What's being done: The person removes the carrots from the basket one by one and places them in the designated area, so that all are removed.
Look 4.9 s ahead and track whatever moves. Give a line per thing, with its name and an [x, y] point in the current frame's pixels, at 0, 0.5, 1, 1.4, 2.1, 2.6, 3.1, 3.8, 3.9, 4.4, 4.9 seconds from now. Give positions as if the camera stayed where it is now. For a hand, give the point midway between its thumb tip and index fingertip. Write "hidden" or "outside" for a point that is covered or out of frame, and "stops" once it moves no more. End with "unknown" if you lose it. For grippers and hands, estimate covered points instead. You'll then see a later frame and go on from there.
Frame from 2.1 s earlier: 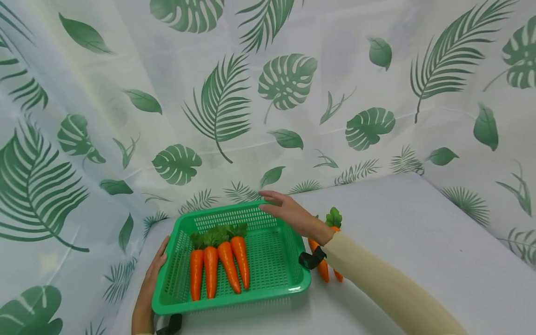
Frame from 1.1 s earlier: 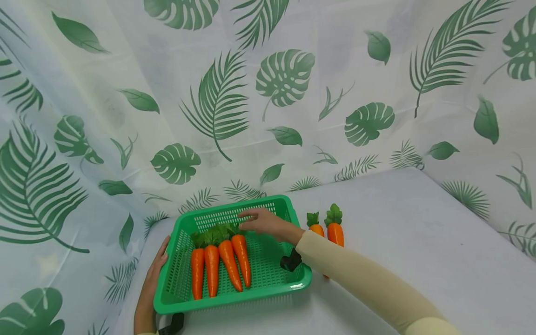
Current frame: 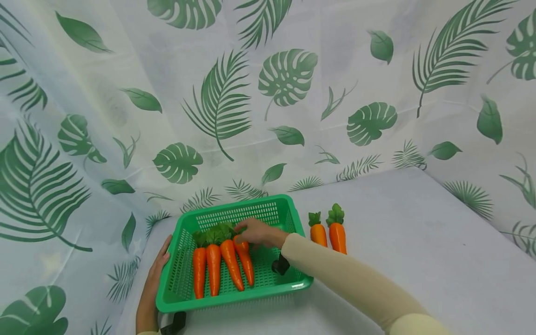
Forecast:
orange toy carrot: [245, 258] [246, 259] [245, 259] [244, 259] [241, 249] [243, 237] [254, 236] [284, 235] [288, 235] [303, 236] [321, 241]
right hand: [243, 237] [242, 241] [243, 243] [244, 242] [242, 231] [245, 218] [256, 214] [286, 212] [289, 212] [305, 212] [321, 215]

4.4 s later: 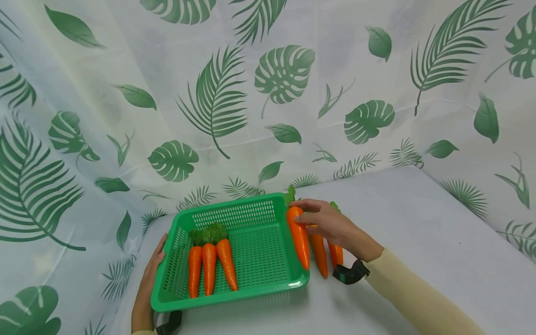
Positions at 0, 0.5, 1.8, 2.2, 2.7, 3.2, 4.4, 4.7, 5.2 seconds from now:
orange toy carrot: [299, 235] [318, 239] [352, 244] [351, 244] [346, 242] stops
right hand: [301, 211] [317, 214] [353, 224] [353, 225] [349, 223] [346, 223] [355, 210] [353, 206] [340, 201]

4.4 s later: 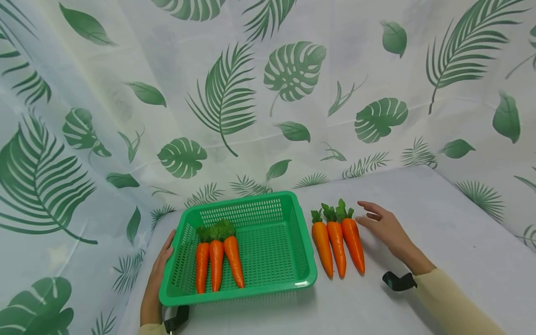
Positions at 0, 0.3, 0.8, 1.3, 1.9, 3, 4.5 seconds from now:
right hand: [365, 211] [362, 206] [350, 201] [334, 195] [316, 192] [276, 193] [247, 217]

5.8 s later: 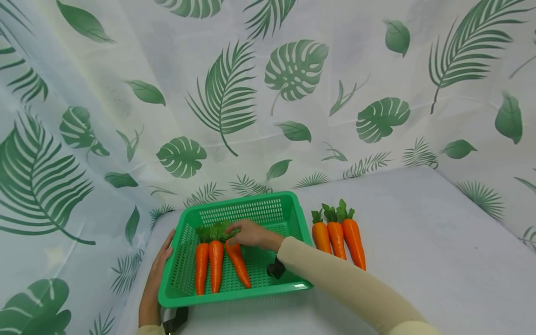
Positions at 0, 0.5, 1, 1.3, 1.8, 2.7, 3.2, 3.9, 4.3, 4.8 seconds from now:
orange toy carrot: [238, 262] [236, 261] [235, 261] [234, 262] [240, 264] [242, 261] [238, 254] [236, 249] [235, 244] [237, 239]
right hand: [235, 239] [236, 243] [236, 246] [236, 248] [236, 251] [239, 246] [237, 238] [235, 232] [236, 225] [239, 218]

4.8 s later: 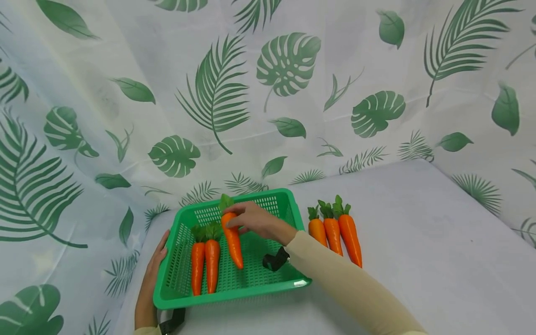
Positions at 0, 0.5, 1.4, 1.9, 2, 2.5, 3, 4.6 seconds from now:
orange toy carrot: [233, 238] [247, 229] [272, 226] [292, 226] [295, 226] [317, 233] [335, 230] [378, 234]
right hand: [234, 218] [248, 210] [272, 203] [294, 203] [297, 203] [316, 204] [336, 208] [378, 212]

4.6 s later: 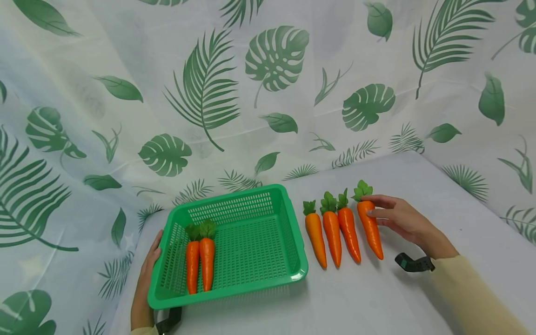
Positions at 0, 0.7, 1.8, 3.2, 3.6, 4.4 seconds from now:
orange toy carrot: [370, 227] [364, 231] [359, 231] [356, 228] stops
right hand: [370, 206] [365, 210] [360, 210] [380, 189] [376, 186] [339, 181]

